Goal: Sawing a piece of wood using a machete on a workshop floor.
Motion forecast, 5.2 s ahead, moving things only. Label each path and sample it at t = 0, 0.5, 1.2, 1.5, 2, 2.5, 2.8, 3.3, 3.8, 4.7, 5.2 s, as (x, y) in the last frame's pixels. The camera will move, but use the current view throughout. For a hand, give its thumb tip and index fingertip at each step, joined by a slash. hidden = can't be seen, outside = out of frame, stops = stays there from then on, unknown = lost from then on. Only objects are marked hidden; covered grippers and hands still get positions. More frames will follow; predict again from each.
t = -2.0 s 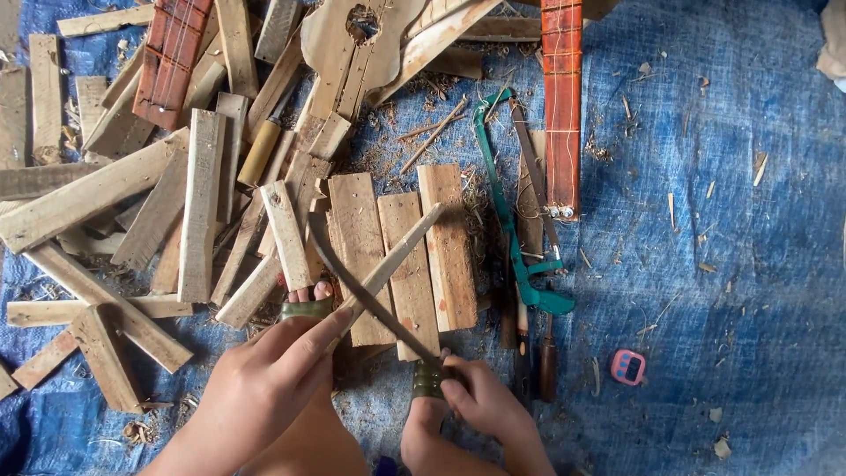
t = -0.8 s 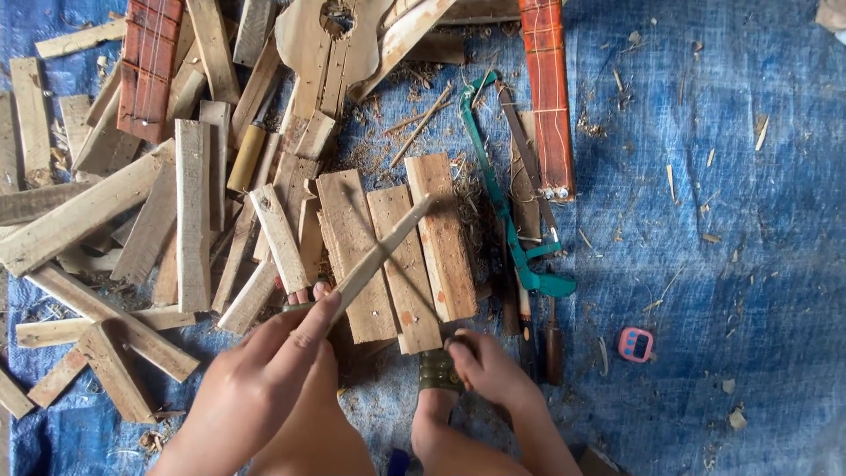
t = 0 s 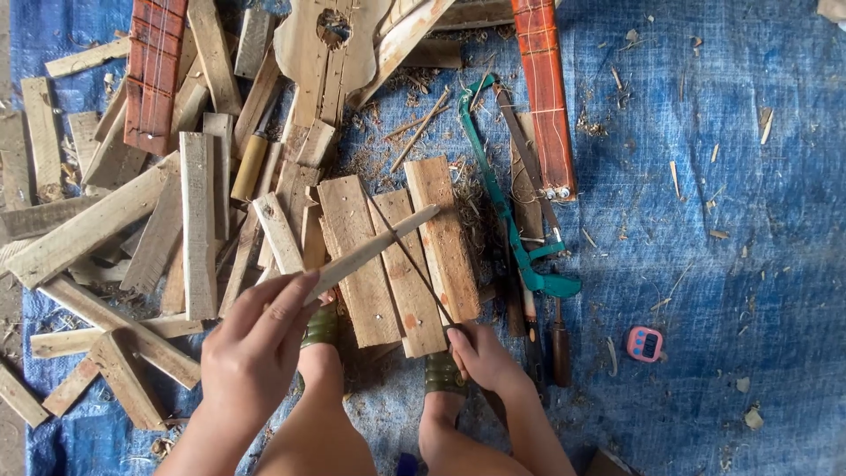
long-handled curved machete: (426, 282) (428, 279) (431, 283) (433, 280) (439, 267) (432, 280) (436, 271) (432, 276) (403, 290) (419, 274) (432, 262)
long pale wooden slat: (366, 253) (366, 252) (371, 251) (374, 255) (383, 254) (380, 250) (377, 249) (368, 250) (353, 249) (353, 253) (342, 255)
left hand: (305, 301)/(304, 270) (313, 298)/(315, 266) (320, 291)/(325, 262) (348, 293)/(354, 256) (351, 299)/(362, 270) (342, 290)/(352, 259) (342, 294)/(335, 256) (331, 296)/(318, 256) (314, 287)/(295, 247) (317, 300)/(289, 256) (304, 293)/(281, 264)
right hand: (450, 332)/(455, 356) (455, 330)/(450, 343) (455, 339)/(456, 351) (451, 332)/(453, 343) (456, 317)/(450, 336) (444, 328)/(443, 351) (452, 315)/(446, 328) (445, 325)/(446, 345) (430, 344)/(432, 362) (438, 316)/(436, 333) (454, 309)/(454, 328)

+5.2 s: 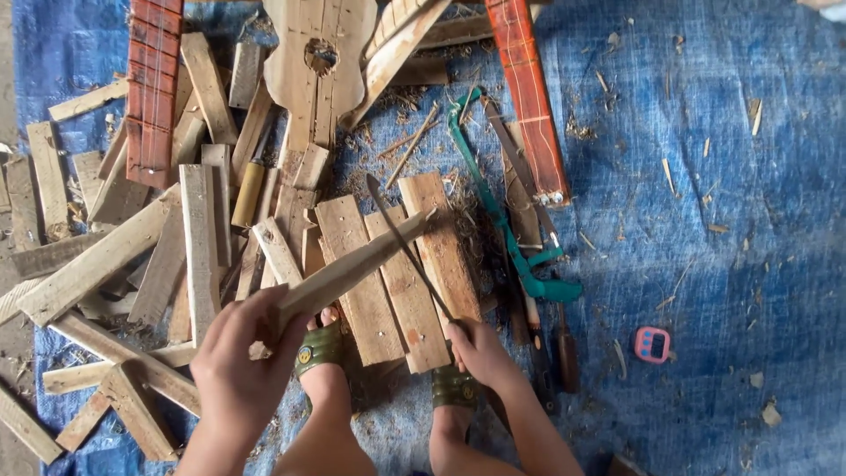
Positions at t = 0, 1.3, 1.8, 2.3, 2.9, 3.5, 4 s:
long-handled curved machete: (427, 282) (444, 283) (443, 287) (432, 302) (405, 313) (452, 298) (450, 308)
long pale wooden slat: (337, 278) (299, 227) stops
long greyish wooden slat: (201, 255) (201, 255) (208, 239) (192, 243) (353, 284) (377, 293) (369, 304)
left hand: (299, 315)/(277, 287) (247, 309)/(228, 306) (215, 320)/(200, 335) (142, 307)/(110, 295) (308, 327)/(279, 304) (319, 346)/(318, 323) (338, 370)/(303, 334)
right hand: (449, 327)/(451, 347) (460, 330)/(463, 346) (455, 332)/(457, 353) (450, 349)/(451, 353) (443, 358)/(446, 375) (469, 334)/(472, 362) (468, 347)/(462, 369)

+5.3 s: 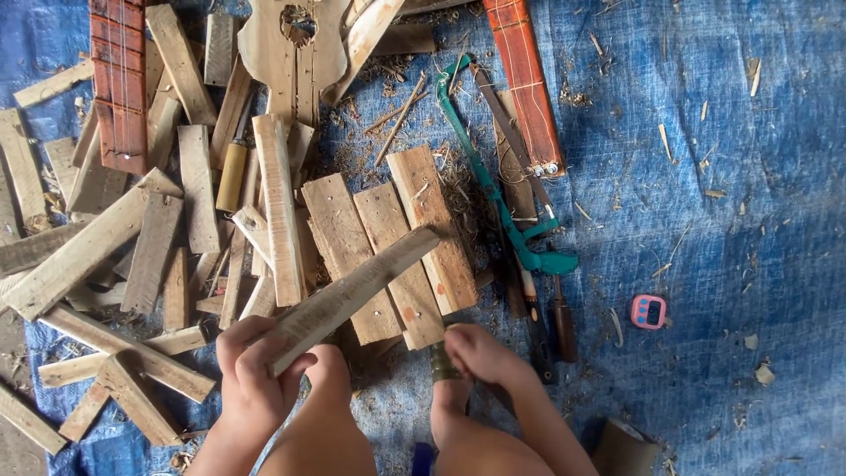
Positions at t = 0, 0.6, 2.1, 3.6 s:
long-handled curved machete: (426, 294) (437, 276) (419, 293) (425, 282)
left hand: (314, 354)/(272, 337) (316, 356)/(278, 334) (306, 348)/(275, 338) (322, 349)/(287, 346)
right hand: (451, 337)/(453, 357) (462, 317)/(464, 343) (451, 336)/(458, 357) (449, 323)/(456, 347)

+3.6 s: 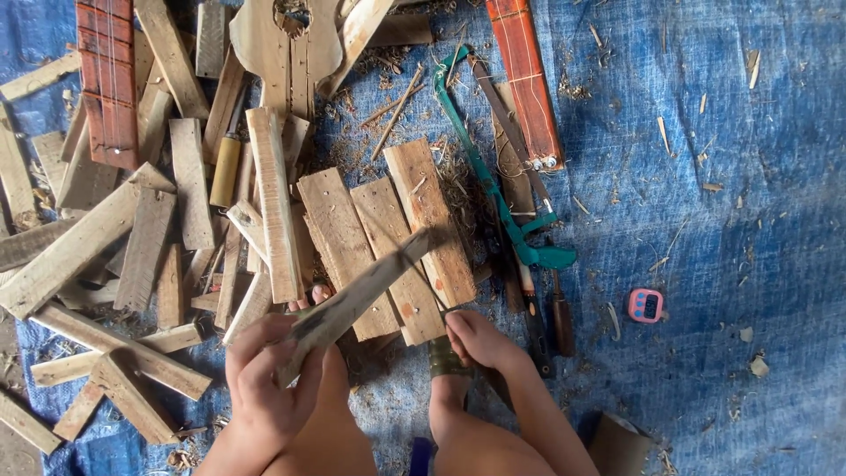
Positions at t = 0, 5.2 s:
long greyish wooden slat: (357, 296) (240, 209)
left hand: (319, 345)/(283, 343) (180, 363)/(130, 374)

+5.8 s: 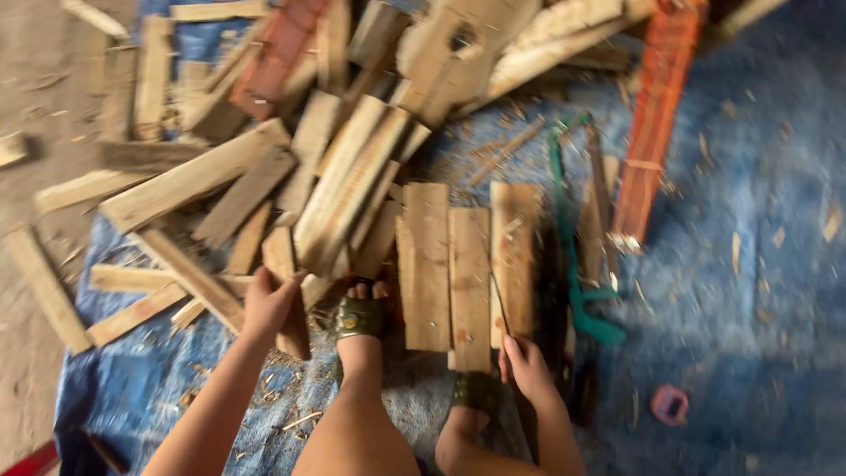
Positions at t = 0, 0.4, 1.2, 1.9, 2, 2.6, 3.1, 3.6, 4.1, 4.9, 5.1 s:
long-handled curved machete: (501, 304) (496, 301) (497, 301) (492, 305) (492, 304) (494, 306) (541, 308) (531, 284) (524, 272) (515, 254) (515, 253)
short brown wooden plank: (284, 291) (266, 260) stops
small thin wooden board: (379, 238) (379, 238) (379, 238) (379, 237) (379, 236) (387, 207) (496, 259) (495, 243) (488, 237) (488, 224) (490, 223)
left hand: (300, 278)/(287, 275) (288, 252)/(257, 247) (393, 278)/(375, 270) (383, 265)/(360, 249) (385, 268)/(361, 255) (374, 243)/(361, 237) (471, 275)/(472, 260) (482, 255)/(484, 239) (476, 247)/(476, 233) (462, 236)/(465, 222) (463, 236)/(466, 222)
right hand: (508, 338)/(502, 361) (502, 338)/(497, 361) (506, 339)/(498, 363) (503, 343)/(496, 365) (502, 342)/(496, 365) (503, 347)/(493, 362) (539, 352)/(519, 355) (533, 314)/(515, 329) (528, 306)/(513, 323) (502, 283)/(518, 295) (506, 282)/(520, 288)

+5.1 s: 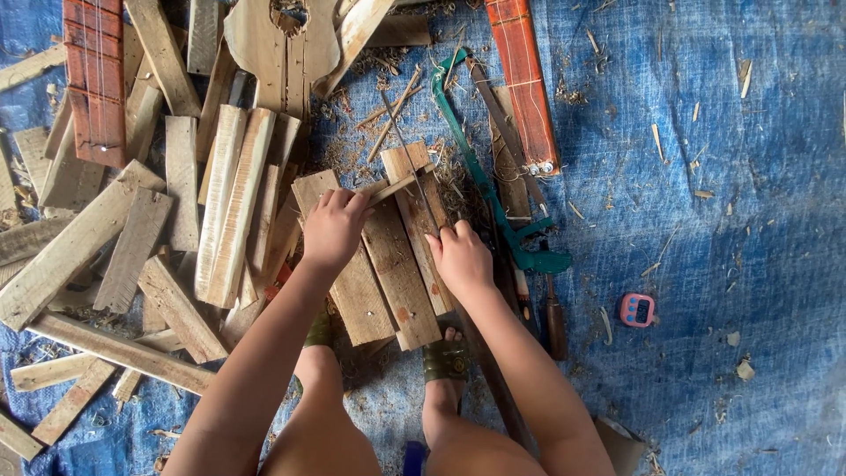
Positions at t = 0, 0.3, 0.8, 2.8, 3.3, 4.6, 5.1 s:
long-handled curved machete: (428, 209) (437, 227) (441, 233) (473, 186) (471, 195) (478, 198) (441, 225)
small thin wooden board: (394, 188) (392, 188) (385, 189) (409, 178) (385, 189) (393, 184) (391, 185)
left hand: (370, 211)/(366, 196) (370, 211)/(367, 196) (370, 207)/(366, 193) (375, 205)/(380, 183) (363, 205)/(359, 187) (366, 201)/(358, 194) (366, 209)/(365, 202)
right hand: (429, 241)/(447, 240) (446, 264)/(467, 241) (456, 304)/(470, 301) (483, 284)/(492, 288) (488, 292)/(486, 301) (490, 308)/(487, 305) (464, 296)/(477, 314)

